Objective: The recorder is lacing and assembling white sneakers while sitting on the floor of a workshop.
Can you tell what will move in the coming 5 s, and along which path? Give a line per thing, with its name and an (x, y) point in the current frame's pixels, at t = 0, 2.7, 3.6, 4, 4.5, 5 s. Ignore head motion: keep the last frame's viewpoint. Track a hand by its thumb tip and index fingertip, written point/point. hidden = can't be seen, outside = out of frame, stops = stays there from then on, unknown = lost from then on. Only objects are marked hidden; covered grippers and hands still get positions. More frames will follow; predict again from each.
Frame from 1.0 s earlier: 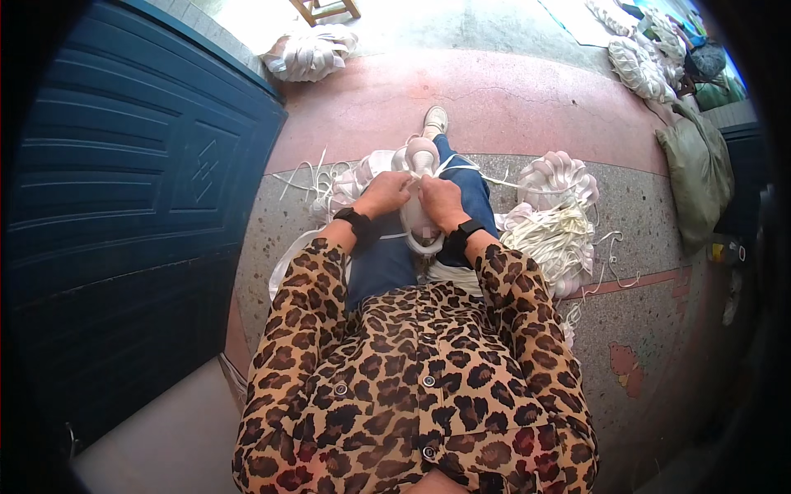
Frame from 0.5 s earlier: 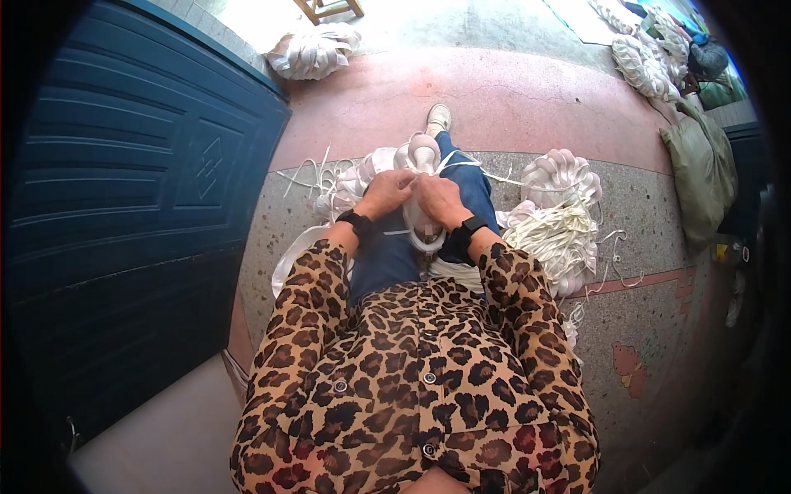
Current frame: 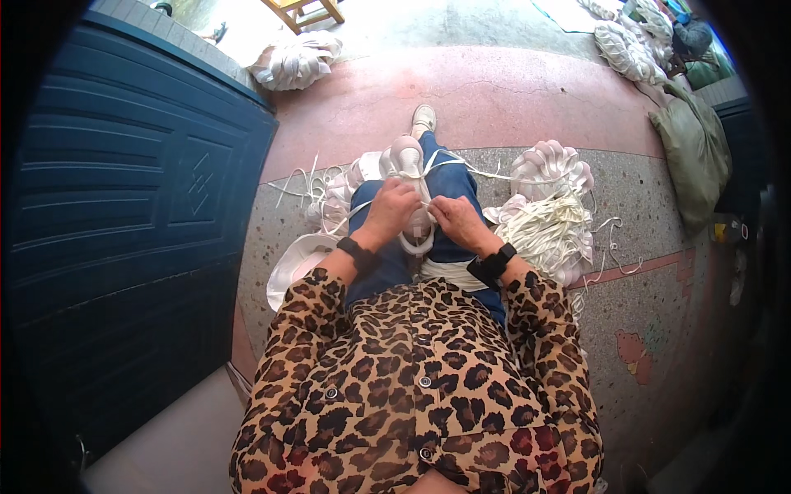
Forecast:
white shoelace: (426, 173) (520, 190) (431, 188) (430, 189) (430, 191) (437, 200)
left hand: (418, 208)/(418, 203) (406, 183)/(406, 179) (399, 182)/(402, 177) (399, 178)/(397, 175) (405, 166)/(393, 163) (419, 175)/(420, 174)

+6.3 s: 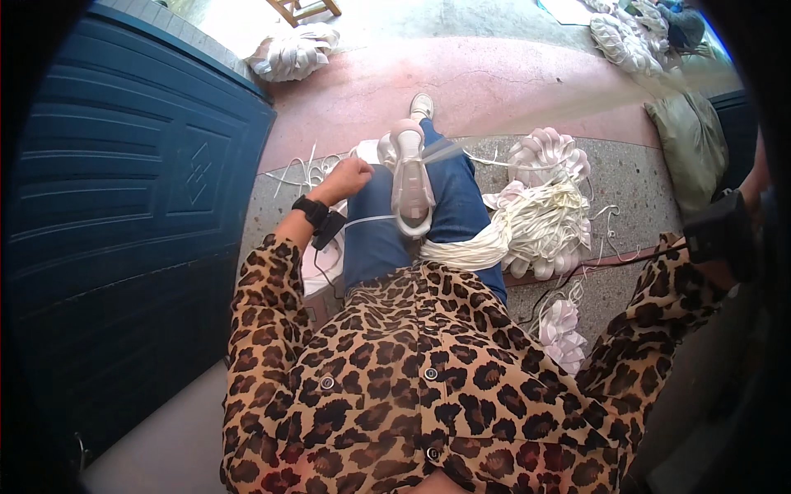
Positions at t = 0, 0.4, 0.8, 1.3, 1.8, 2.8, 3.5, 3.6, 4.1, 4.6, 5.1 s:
white shoelace: hidden (467, 97) (381, 176) (411, 166) (402, 172) (415, 158) (426, 144) (438, 149) (426, 167) (417, 164) (397, 161)
left hand: (369, 177)/(370, 175) (427, 152)/(432, 151) (153, 188)/(158, 189) (386, 185)/(384, 185) (381, 178)/(381, 182) (397, 169)/(394, 173) (419, 153)/(412, 150) (430, 155)/(425, 151) (387, 159)/(392, 153) (384, 166)/(386, 164) (367, 166)/(366, 165)

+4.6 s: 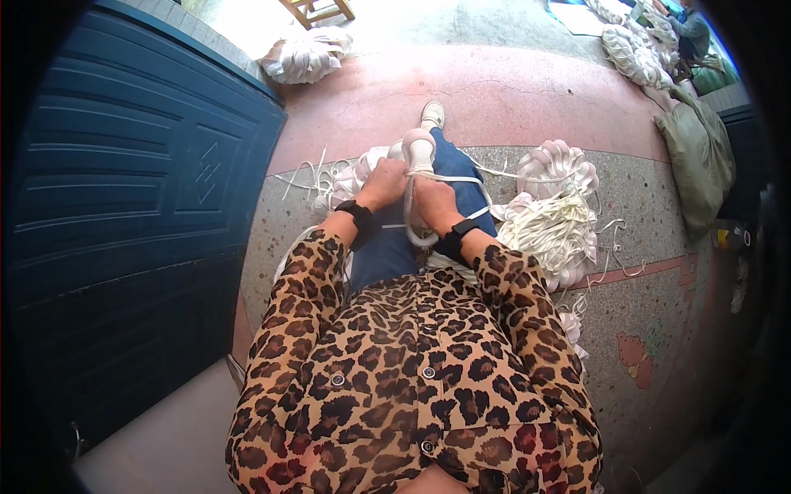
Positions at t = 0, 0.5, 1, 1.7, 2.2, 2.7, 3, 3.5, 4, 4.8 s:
white shoelace: (433, 177) (418, 173) (472, 132) (416, 181) (415, 179) (417, 177) (418, 176) (422, 172) stops
left hand: (402, 176)/(405, 174) (387, 174)/(385, 173) (441, 193)/(448, 187) (326, 160)/(334, 159) (392, 191)/(390, 191) (403, 189)/(398, 189) (407, 193)/(397, 194) (406, 189)/(405, 186) (407, 149)/(408, 149) (410, 175)/(409, 175)
right hand: (418, 191)/(420, 187) (566, 108)/(568, 130) (650, 52)/(631, 36) (448, 191)/(448, 191) (435, 190)/(434, 191) (431, 187)/(436, 187) (431, 191)/(436, 187) (431, 188)/(435, 186) (431, 190)/(430, 183) (420, 223)/(420, 220)

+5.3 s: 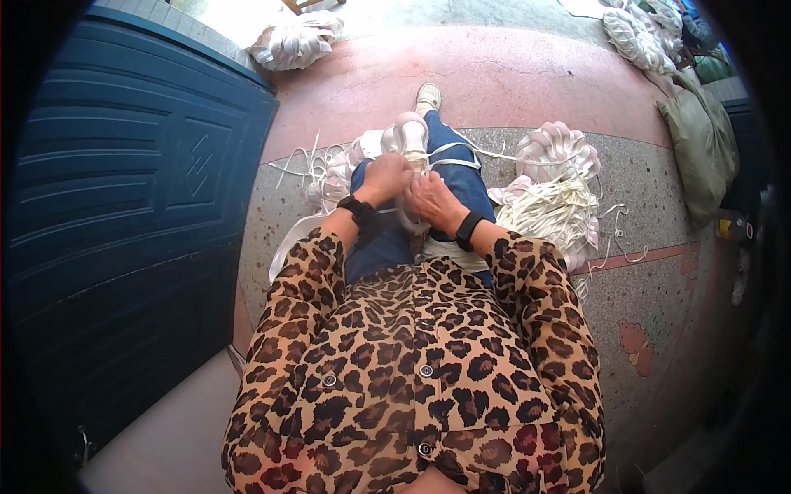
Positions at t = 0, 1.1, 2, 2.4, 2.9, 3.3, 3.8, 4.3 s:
white shoelace: (421, 158) (427, 159) (437, 157) (436, 148) (423, 147) (417, 158) stops
left hand: (409, 171)/(404, 172) (413, 172)/(414, 165) (424, 165)/(424, 158) (442, 127)/(440, 133) (425, 122)/(422, 131) (399, 155)/(401, 136) (402, 165)/(403, 145) (399, 169)/(390, 150)
right hand: (415, 199)/(418, 198) (422, 213)/(424, 216) (445, 157)/(446, 162) (439, 170)/(434, 167) (430, 171)/(430, 172) (426, 168)/(426, 165) (425, 173)/(422, 167) (430, 157)/(431, 160)

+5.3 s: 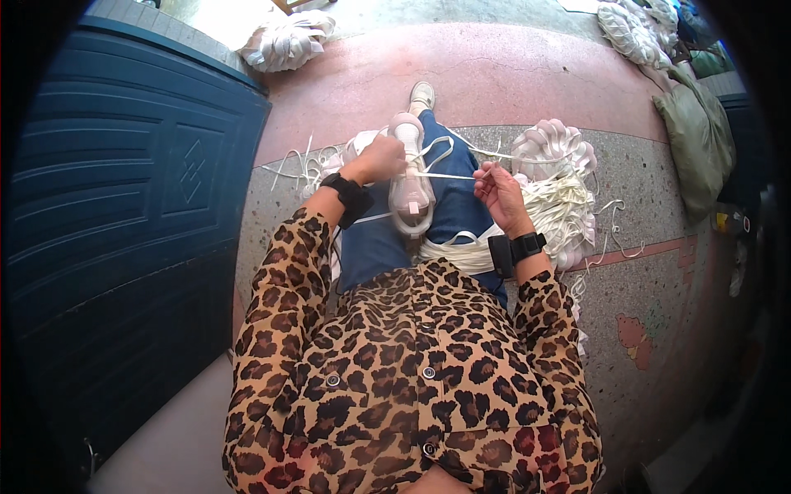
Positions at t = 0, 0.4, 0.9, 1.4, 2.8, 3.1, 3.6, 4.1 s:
left hand: (403, 168)/(397, 164) (397, 156)/(399, 148) (403, 179)/(396, 172) (377, 199)/(373, 199) (376, 209)/(375, 208) (294, 247)/(297, 251) (360, 189)/(355, 182) (397, 197)/(394, 204)
right hand: (496, 165)/(484, 168) (583, 180)/(578, 180) (633, 208)/(627, 206) (530, 172)/(534, 162) (444, 149)/(442, 146) (439, 157)/(438, 154) (441, 166)/(436, 153) (438, 171)/(436, 166)

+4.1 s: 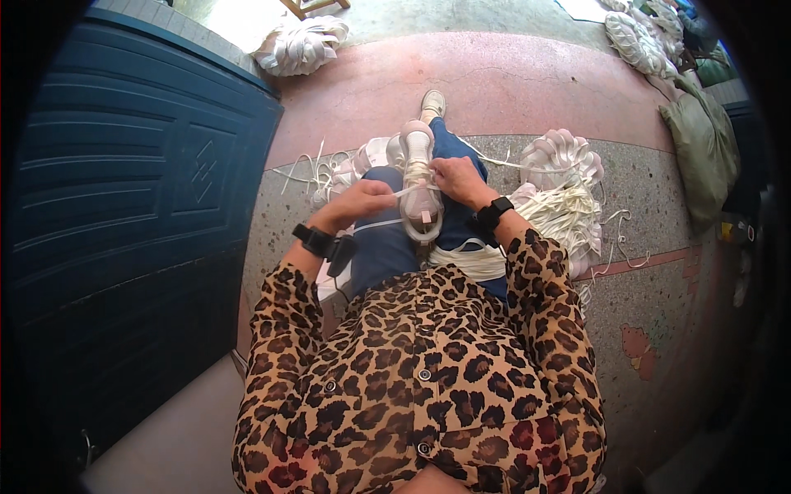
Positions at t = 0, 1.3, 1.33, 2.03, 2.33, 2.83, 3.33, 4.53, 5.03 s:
left hand: (393, 201)/(390, 209) (405, 193)/(396, 196) (406, 195)/(397, 196) (396, 199)/(390, 197) (395, 189)/(388, 183) (388, 191)/(383, 193) (408, 189)/(401, 192) (413, 184)/(410, 178) (408, 172)/(406, 169)
right hand: (436, 175)/(434, 169) (442, 180)/(443, 179) (442, 180)/(443, 180) (434, 197)/(441, 196) (441, 191)/(448, 194) (447, 192)/(454, 197) (440, 176)/(444, 176) (438, 171)/(450, 180) (436, 183)/(449, 187)

